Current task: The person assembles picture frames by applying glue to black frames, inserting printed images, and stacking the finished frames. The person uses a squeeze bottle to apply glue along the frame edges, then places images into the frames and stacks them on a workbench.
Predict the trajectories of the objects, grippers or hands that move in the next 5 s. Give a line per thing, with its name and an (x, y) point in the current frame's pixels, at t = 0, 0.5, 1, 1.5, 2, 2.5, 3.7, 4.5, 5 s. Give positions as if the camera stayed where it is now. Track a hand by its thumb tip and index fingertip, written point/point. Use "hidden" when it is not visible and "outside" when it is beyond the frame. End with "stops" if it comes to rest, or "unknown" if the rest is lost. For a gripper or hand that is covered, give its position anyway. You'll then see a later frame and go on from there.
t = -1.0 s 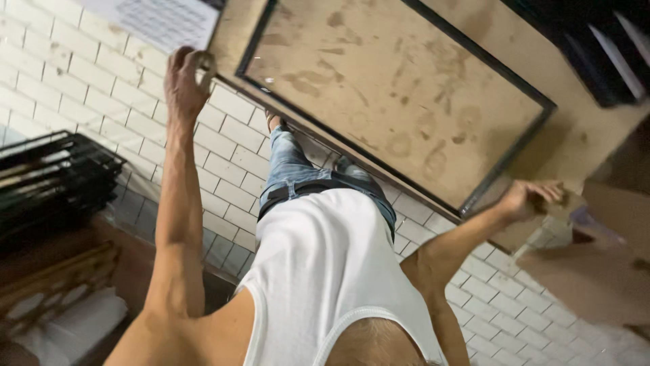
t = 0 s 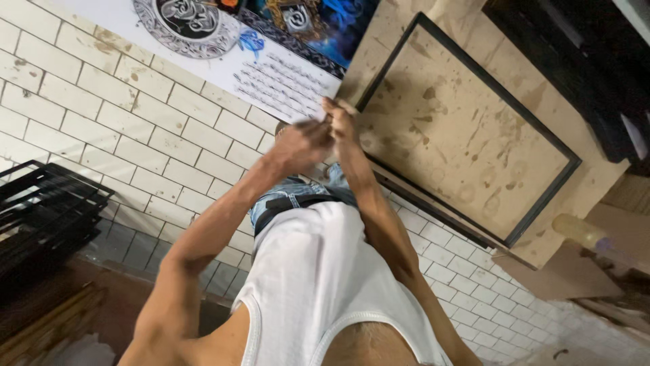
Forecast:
colorful Arabic calligraphy print: (229, 41) (298, 93) (358, 116) (461, 154) (458, 150) (453, 150) (440, 143) (467, 146) (463, 148)
black rectangular picture frame: (462, 132) (462, 132) (462, 132) (462, 132) (462, 132) (463, 155) (457, 149) (469, 146) (469, 148)
left hand: (321, 136)/(323, 140) (172, 61)/(144, 43) (203, 94)/(201, 82) (337, 116)/(327, 100) (350, 114)/(336, 95) (340, 117)/(327, 99) (308, 141)/(305, 126) (417, 23)/(431, 12) (445, 79)/(450, 53)
right hand: (322, 92)/(323, 89) (407, 182)/(407, 176) (455, 195)/(460, 183) (515, 229)/(523, 222) (505, 224)/(515, 218) (504, 224)/(519, 220) (492, 253)/(496, 245) (556, 163)/(569, 150) (492, 146)/(522, 117)

